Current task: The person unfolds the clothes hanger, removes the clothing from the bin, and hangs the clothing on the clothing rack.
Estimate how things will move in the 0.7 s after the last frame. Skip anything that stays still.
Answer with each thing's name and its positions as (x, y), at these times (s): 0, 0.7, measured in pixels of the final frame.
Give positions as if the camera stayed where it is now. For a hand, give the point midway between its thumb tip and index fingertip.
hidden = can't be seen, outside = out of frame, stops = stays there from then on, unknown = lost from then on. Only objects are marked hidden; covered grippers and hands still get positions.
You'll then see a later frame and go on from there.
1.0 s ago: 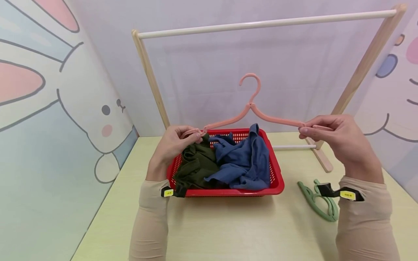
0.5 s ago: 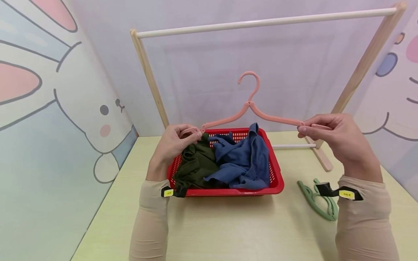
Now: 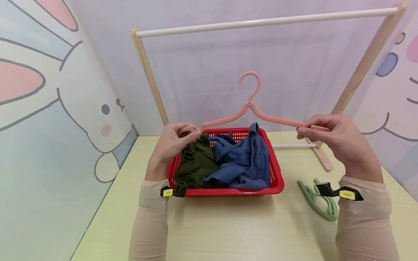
right hand: (304, 132) (319, 117)

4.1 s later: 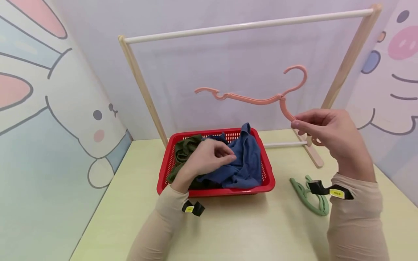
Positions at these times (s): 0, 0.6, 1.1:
left hand: (235, 160) (238, 180) (239, 174)

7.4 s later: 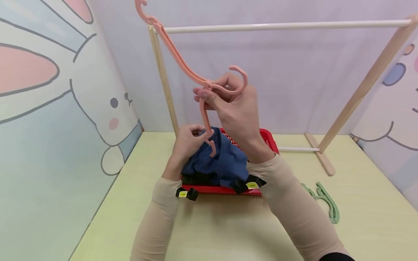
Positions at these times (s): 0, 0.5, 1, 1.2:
pink folding hanger: (208, 85) (206, 92) (216, 100) (223, 104)
blue T-shirt: (221, 162) (217, 160) (216, 151) (215, 152)
left hand: (213, 132) (209, 130) (190, 119) (184, 117)
right hand: (203, 90) (202, 96) (212, 104) (220, 108)

